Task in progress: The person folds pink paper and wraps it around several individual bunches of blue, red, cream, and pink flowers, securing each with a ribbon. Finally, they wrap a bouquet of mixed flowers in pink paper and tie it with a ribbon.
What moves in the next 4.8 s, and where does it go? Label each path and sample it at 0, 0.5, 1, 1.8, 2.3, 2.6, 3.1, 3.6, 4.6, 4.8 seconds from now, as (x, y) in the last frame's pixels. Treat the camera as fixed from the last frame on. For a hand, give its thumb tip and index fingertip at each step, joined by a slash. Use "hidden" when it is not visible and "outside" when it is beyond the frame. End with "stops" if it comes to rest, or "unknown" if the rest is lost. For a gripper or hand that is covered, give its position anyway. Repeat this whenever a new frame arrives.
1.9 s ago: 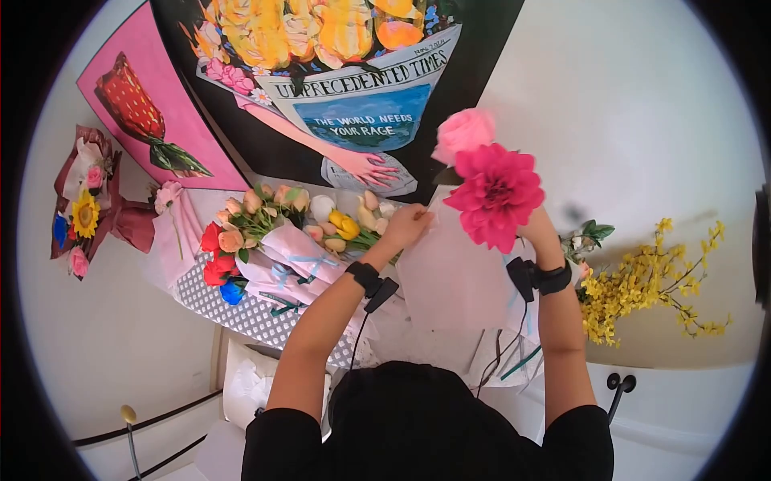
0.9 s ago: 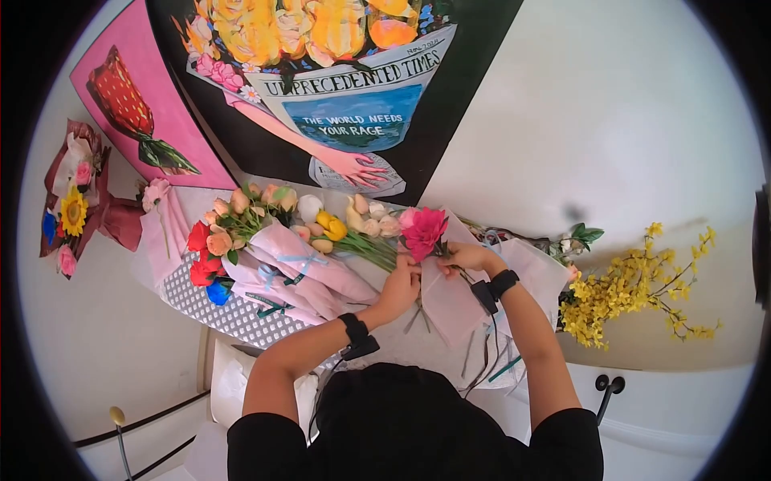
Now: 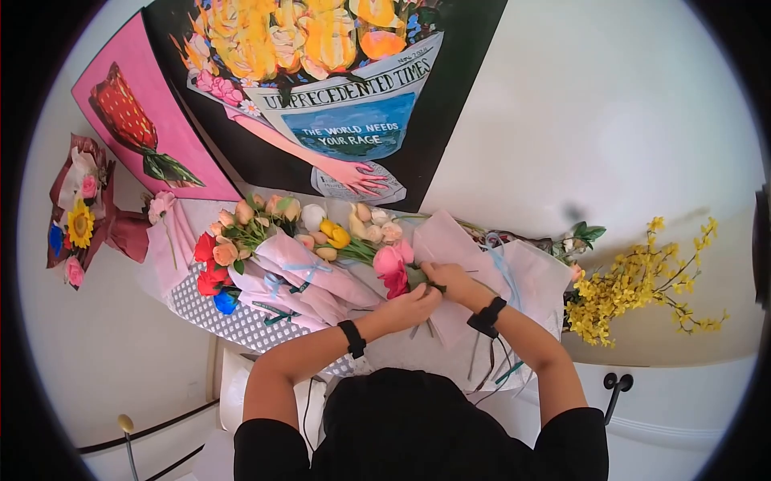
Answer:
pink wrapping paper sheet: (453, 267) (455, 273) (453, 261) (462, 267) (456, 265) (454, 262) (448, 253) (446, 253) (442, 275) (448, 276)
left hand: (420, 305)/(427, 294) (426, 294)/(426, 284) (432, 279)/(432, 275) (444, 262)/(423, 268) (442, 275)/(427, 278) (438, 261)/(427, 266) (432, 263)/(429, 260) (426, 247)/(418, 233) (422, 276)/(433, 265) (416, 280)/(433, 273)
right hand: (430, 282)/(424, 268) (462, 269)/(455, 268) (467, 274)/(461, 277) (484, 279)/(476, 271) (469, 270)/(472, 280) (472, 269)/(484, 286) (449, 290)/(445, 265) (442, 296)/(435, 268) (450, 294)/(448, 278) (465, 287)/(469, 276)

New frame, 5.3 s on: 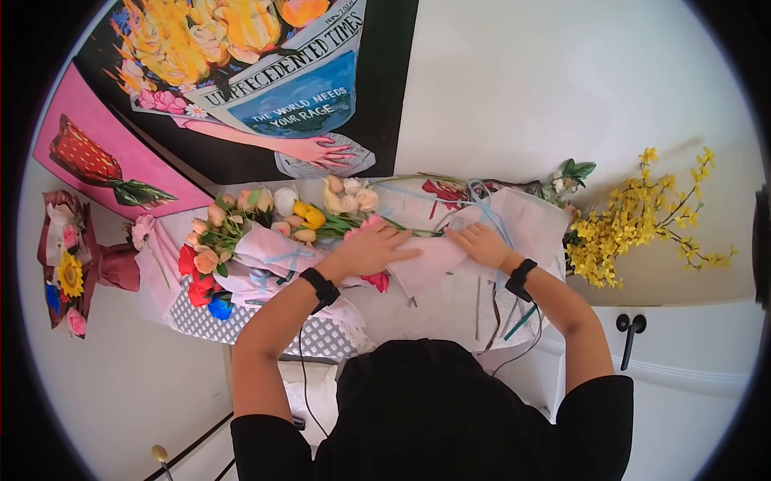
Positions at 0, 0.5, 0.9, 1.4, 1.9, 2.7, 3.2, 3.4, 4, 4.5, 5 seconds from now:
bunch of pink and magenta flowers: (369, 247) (356, 232) (334, 225) (338, 236) (339, 239) (314, 243) (330, 250) (333, 254) (321, 236) (305, 219) (324, 222)
pink wrapping paper sheet: (426, 261) (427, 254) (402, 254) (394, 257) (396, 256) (379, 220) (380, 241) (385, 246) (393, 248) (389, 233) (392, 240)
left hand: (394, 255)/(422, 251) (396, 249)/(419, 237) (369, 247)/(395, 240) (356, 246)/(378, 234) (357, 247)/(376, 232) (346, 233)/(344, 229) (374, 227)/(377, 210) (371, 236)/(376, 221) (364, 260)/(374, 235) (351, 229)/(353, 223) (366, 235)/(370, 227)
right hand: (466, 246)/(450, 230) (475, 241)/(465, 228) (462, 242)/(463, 237) (463, 257)/(459, 250) (466, 265)/(457, 258) (412, 240)/(403, 233) (409, 250)/(403, 256) (413, 250)/(402, 249) (423, 253)/(396, 233) (420, 251)/(410, 227) (415, 243)/(409, 230)

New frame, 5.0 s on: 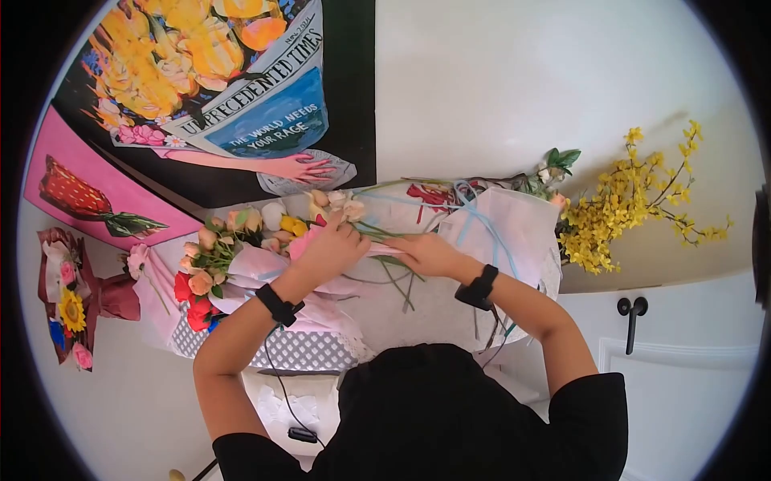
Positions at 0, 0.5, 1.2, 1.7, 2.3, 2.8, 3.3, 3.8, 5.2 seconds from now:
bunch of pink and magenta flowers: (308, 239) (297, 237) (286, 173) (257, 178) (336, 129) (364, 132) (394, 129) (411, 112) (347, 215)
pink wrapping paper sheet: (379, 249) (384, 255) (376, 276) (342, 315) (364, 243) (384, 239) (409, 228) (423, 224) (389, 289)
light blue ribbon: (471, 210) (462, 198) (424, 188) hidden hidden (378, 265) (377, 237) (395, 231) (387, 254)
left hand: (353, 247)/(357, 239) (345, 247)/(352, 238) (340, 231)/(361, 219) (324, 232)/(351, 228) (362, 247)/(371, 220) (385, 247)/(394, 243) (367, 240)/(370, 237) (381, 240)/(388, 235) (392, 254)/(390, 251)
right hand: (403, 250)/(395, 238) (461, 201)/(468, 200) (460, 167)/(460, 186) (401, 232)/(394, 242) (388, 233)/(378, 230) (402, 233)/(390, 232) (418, 229)/(402, 215) (434, 214)/(414, 199) (413, 240)/(422, 236)

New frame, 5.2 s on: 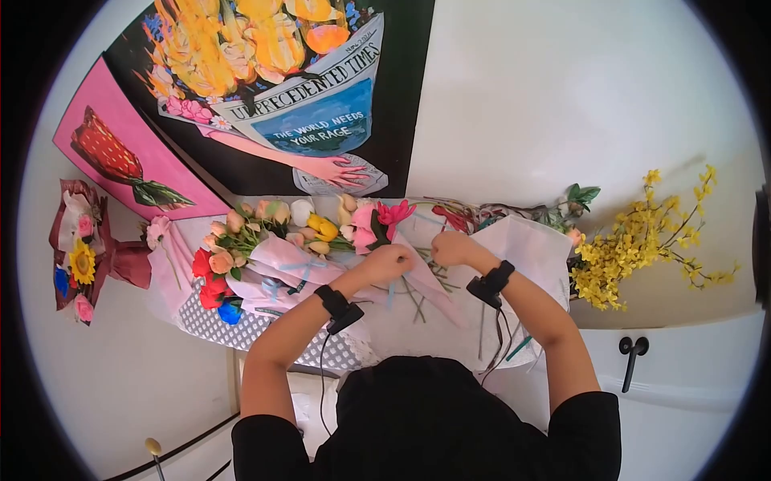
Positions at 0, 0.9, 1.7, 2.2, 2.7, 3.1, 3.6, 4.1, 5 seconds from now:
light blue ribbon: (406, 265) (398, 258) (401, 249) (398, 254) (398, 254) (402, 255) (410, 245) (416, 264) (412, 252)
left hand: (411, 265)/(409, 262) (417, 269)/(414, 257) (415, 256)/(413, 260) (406, 248)/(403, 256) (407, 238)/(399, 247) (401, 248)/(399, 244) (400, 278)/(404, 273) (401, 245)/(410, 241) (379, 264)/(385, 254)
right hand: (432, 255)/(442, 253) (400, 246)/(402, 247) (419, 260)/(414, 254) (411, 249)/(411, 250) (400, 263)/(398, 261) (406, 244)/(400, 259) (402, 241)/(398, 255) (405, 257)/(403, 256) (431, 238)/(419, 243)

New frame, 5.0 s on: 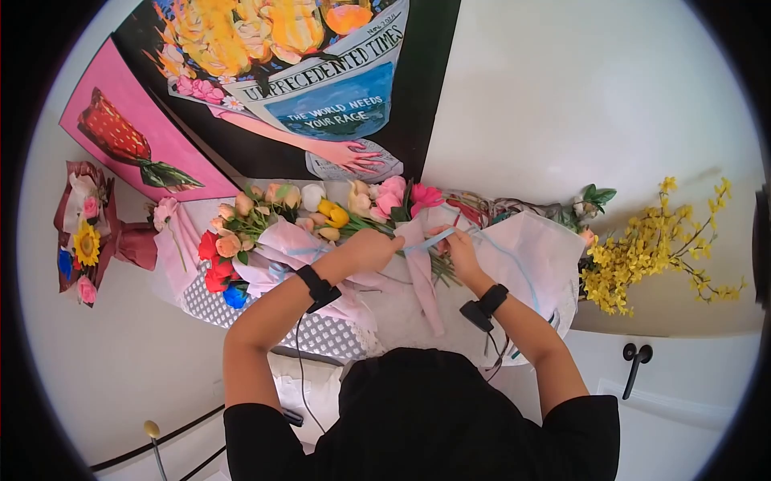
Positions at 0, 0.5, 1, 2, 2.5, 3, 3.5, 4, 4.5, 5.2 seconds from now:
light blue ribbon: (424, 243) (432, 247) (423, 253) (421, 250) (412, 255) (423, 250) (424, 254) (422, 253) (417, 257) (417, 258)
left hand: (390, 253)/(397, 243) (394, 265)/(399, 257) (396, 272)/(396, 266) (396, 280)/(405, 265) (393, 249)/(397, 246) (414, 256)/(421, 244) (419, 253)/(421, 245) (418, 252)/(417, 248) (399, 267)/(396, 260) (406, 261)/(407, 257)
right hand: (444, 229)/(431, 234) (447, 230)/(445, 242) (433, 258)/(434, 251) (424, 245)/(429, 258) (423, 250)/(424, 255) (424, 249)/(426, 258) (423, 248)/(425, 255) (421, 255)/(425, 261) (433, 258)/(437, 253) (430, 253)/(436, 248)

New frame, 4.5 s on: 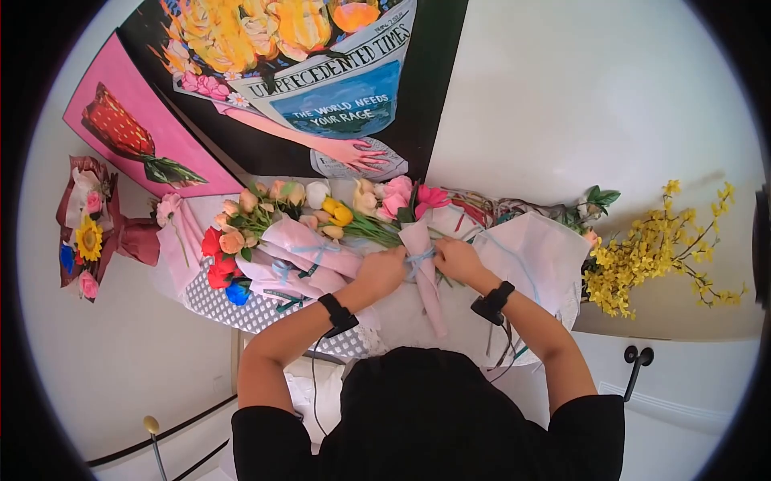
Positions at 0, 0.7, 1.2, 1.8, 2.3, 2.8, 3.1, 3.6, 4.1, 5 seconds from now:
bunch of pink and magenta flowers: (412, 197) (412, 197) (412, 197) (412, 198) (413, 179) (373, 181) (320, 180) (237, 228) (242, 224) (245, 234)
pink wrapping paper sheet: (424, 271) (424, 271) (424, 271) (423, 269) (434, 250) (412, 228) (367, 213) (274, 236) (316, 250) (328, 263)
light blue ribbon: (420, 256) (420, 257) (422, 257) (420, 255) (430, 244) (418, 234) (381, 227) (297, 240) (302, 248) hidden
left hand: (403, 266)/(399, 259) (410, 260)/(410, 256) (401, 266)/(406, 261) (412, 234)/(403, 232) (411, 225)/(412, 209) (378, 198)/(362, 163) (304, 149)/(313, 120) (262, 162)/(267, 157) (312, 218)/(314, 202) (328, 233)/(325, 218)
right hand: (437, 258)/(441, 253) (433, 252)/(439, 247) (442, 255)/(443, 251) (430, 260)/(437, 245) (427, 259)/(415, 250) (427, 243)/(417, 239) (403, 236)/(393, 236) (309, 259)/(311, 220) (362, 270)/(357, 239) (391, 233)/(390, 207)

